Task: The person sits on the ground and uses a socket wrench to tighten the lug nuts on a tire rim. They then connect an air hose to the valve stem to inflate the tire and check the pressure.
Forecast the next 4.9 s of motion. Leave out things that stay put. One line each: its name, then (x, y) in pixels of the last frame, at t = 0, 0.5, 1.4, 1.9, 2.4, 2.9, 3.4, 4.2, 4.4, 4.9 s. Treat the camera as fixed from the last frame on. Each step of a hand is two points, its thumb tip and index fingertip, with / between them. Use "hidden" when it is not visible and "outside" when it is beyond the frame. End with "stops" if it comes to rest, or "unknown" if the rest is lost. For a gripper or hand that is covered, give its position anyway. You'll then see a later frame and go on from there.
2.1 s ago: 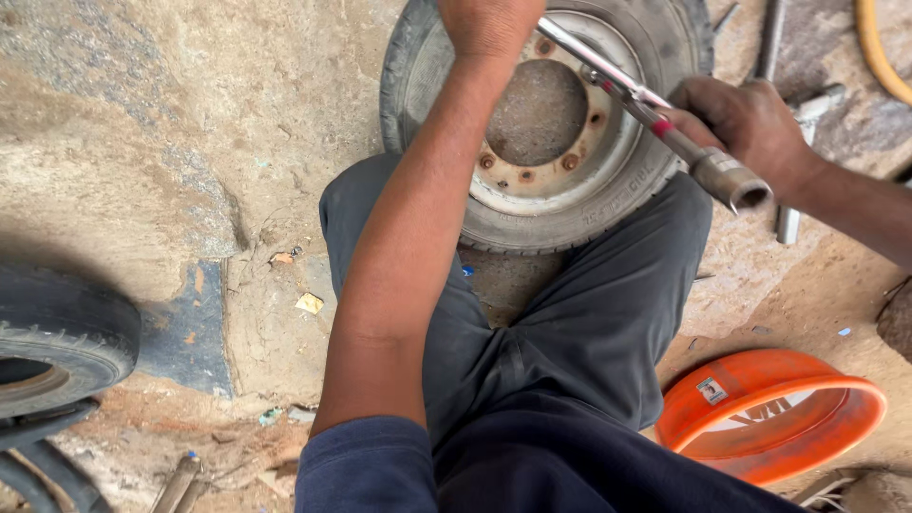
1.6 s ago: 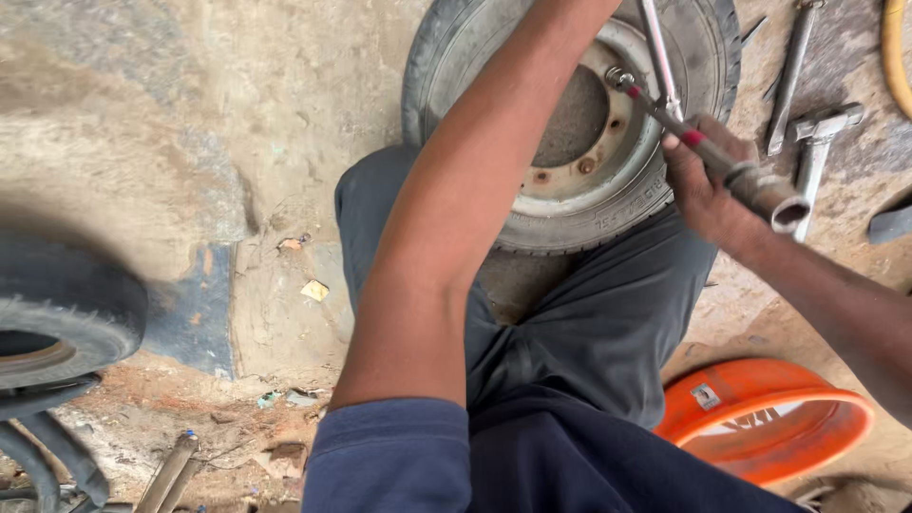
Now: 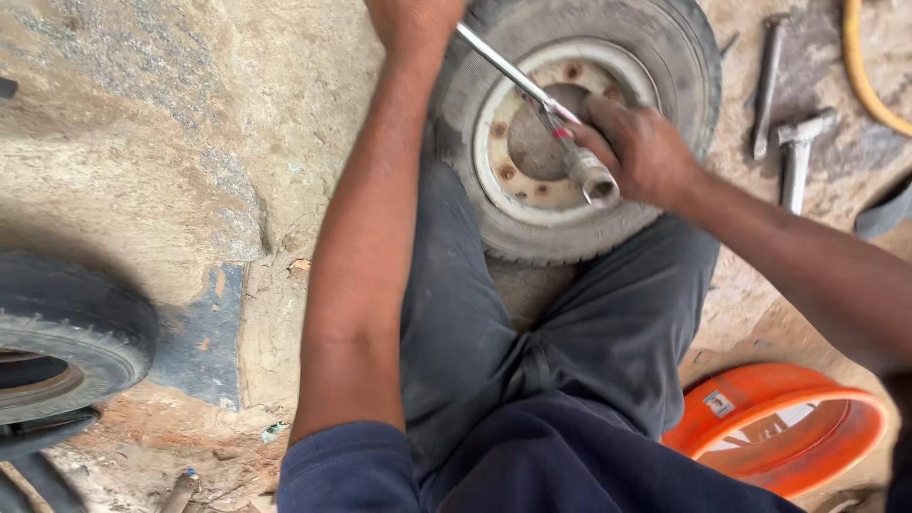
chrome cross socket wrench with red bands: (550, 108) (654, 89) (650, 75) (656, 75) (644, 62) (667, 107) (720, 173) (848, 189) stops
small tire on a white metal rim: (559, 131) (559, 131) (559, 131) (559, 131) (559, 131) (559, 131) (559, 131) (535, 71) (535, 56) (536, 66)
small yellow-handled screwdriver tool: hidden hidden hidden hidden hidden hidden hidden (688, 158) (688, 158) (698, 139)
right hand: (574, 133)/(594, 128) (687, 116)/(702, 97) (678, 82)/(730, 51) (691, 104)/(736, 81) (668, 116)/(739, 115) (674, 118)/(736, 103) (684, 173)/(753, 169) (797, 165)/(818, 175) (694, 158)/(739, 151) (692, 147)/(704, 147)

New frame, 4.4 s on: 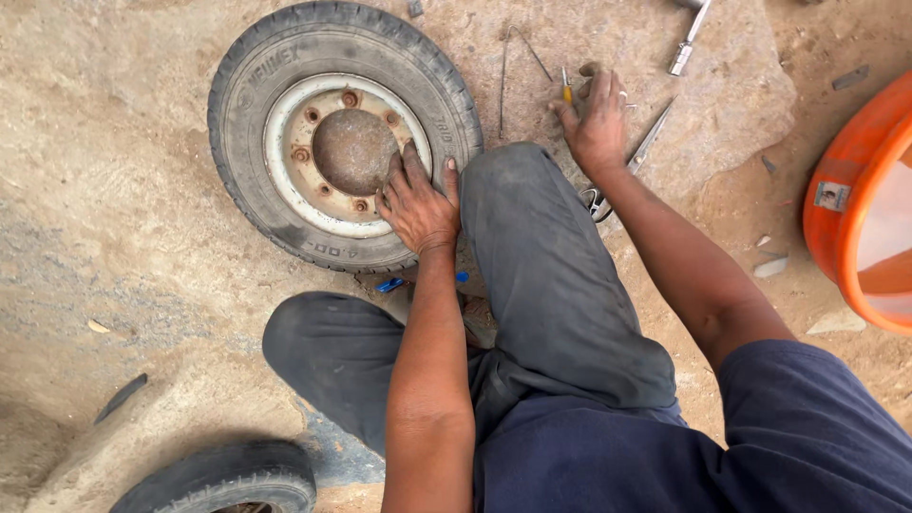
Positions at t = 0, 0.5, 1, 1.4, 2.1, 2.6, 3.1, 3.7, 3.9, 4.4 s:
small tire on a white metal rim: (348, 144) (360, 145) (389, 136) (394, 138) (399, 132) stops
small yellow-handled screwdriver tool: (566, 90) (577, 73) (488, 133) (413, 182) (421, 176) (400, 200) (403, 196) (394, 203) hidden hidden
left hand: (449, 162)/(405, 144) (457, 152)/(414, 139) (421, 172)/(380, 159) (330, 212)/(329, 234) (337, 208)/(340, 226) stops
right hand: (558, 99)/(584, 68) (571, 84)/(582, 75) (463, 101)/(458, 97) (412, 194)/(414, 179) (425, 188)/(420, 172) (399, 193)/(405, 182) (401, 192)/(409, 180) (390, 198)/(370, 181) (392, 204)/(381, 179) (400, 200)/(393, 176)

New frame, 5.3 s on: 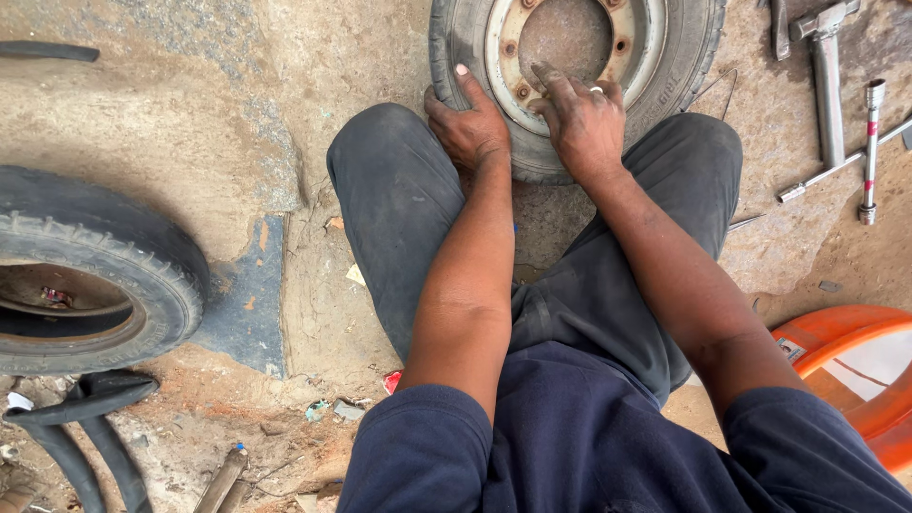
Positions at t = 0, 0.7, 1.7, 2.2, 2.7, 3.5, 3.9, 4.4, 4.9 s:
small tire on a white metal rim: (570, 48) (571, 40) (596, 32) outside outside (566, 34) (563, 34) (556, 23) outside
small yellow-handled screwdriver tool: hidden hidden outside (756, 47) stops
left hand: (461, 71)/(429, 93) (465, 64)/(430, 86) (454, 72)/(423, 93) (455, 69)/(420, 94) (452, 61)/(421, 87) (445, 60)/(415, 88) (453, 54)/(411, 71) (532, 48)/(516, 54) (553, 88)/(531, 40)
right hand: (537, 105)/(551, 77) (544, 100)/(542, 77) (702, 6)/(700, 1) outside outside (775, 58)/(833, 10) unknown

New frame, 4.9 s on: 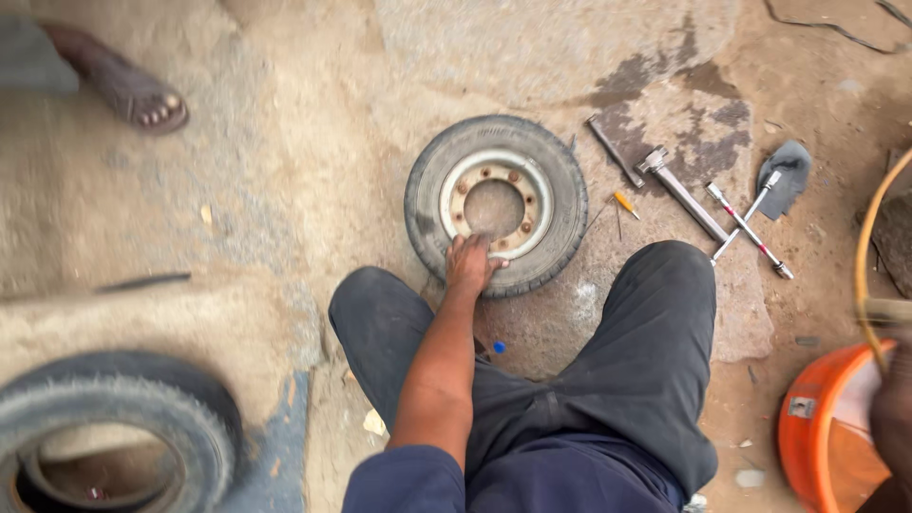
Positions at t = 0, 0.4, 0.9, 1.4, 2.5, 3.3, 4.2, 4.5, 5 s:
yellow air hose with brass chuck: (864, 256) (747, 277) (711, 282) (679, 276) (679, 272) (675, 273) stops
left hand: (507, 261)/(486, 234) (507, 258)/(483, 226) (504, 288)/(481, 255) (516, 297)/(485, 262) stops
right hand: (839, 329)/(859, 306) (499, 342)/(497, 325) (503, 281)/(510, 264) (495, 262)/(505, 257) stops

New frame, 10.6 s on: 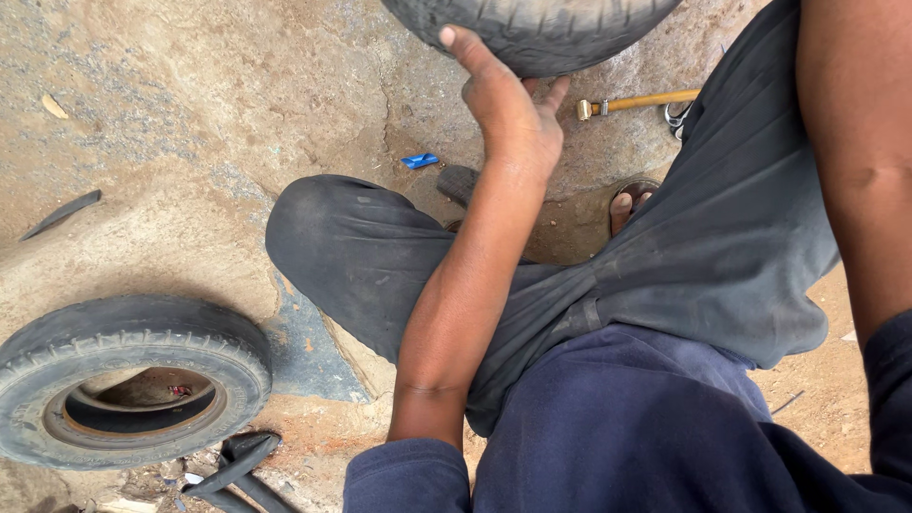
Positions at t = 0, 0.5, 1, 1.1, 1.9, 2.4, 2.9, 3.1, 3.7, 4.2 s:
small tire on a white metal rim: (530, 21) (558, 8) outside outside outside outside outside stops
yellow air hose with brass chuck: (641, 101) (641, 101) (641, 101) (641, 101) (712, 156) outside outside outside outside outside
left hand: (448, 43)/(485, 52) (509, 29)/(553, 57) (369, 34)/(394, 65) (354, 38)/(368, 78) (371, 37)/(351, 105) (380, 43)/(352, 108) (462, 10)/outside (501, 36)/outside (509, 75)/outside (507, 78)/outside

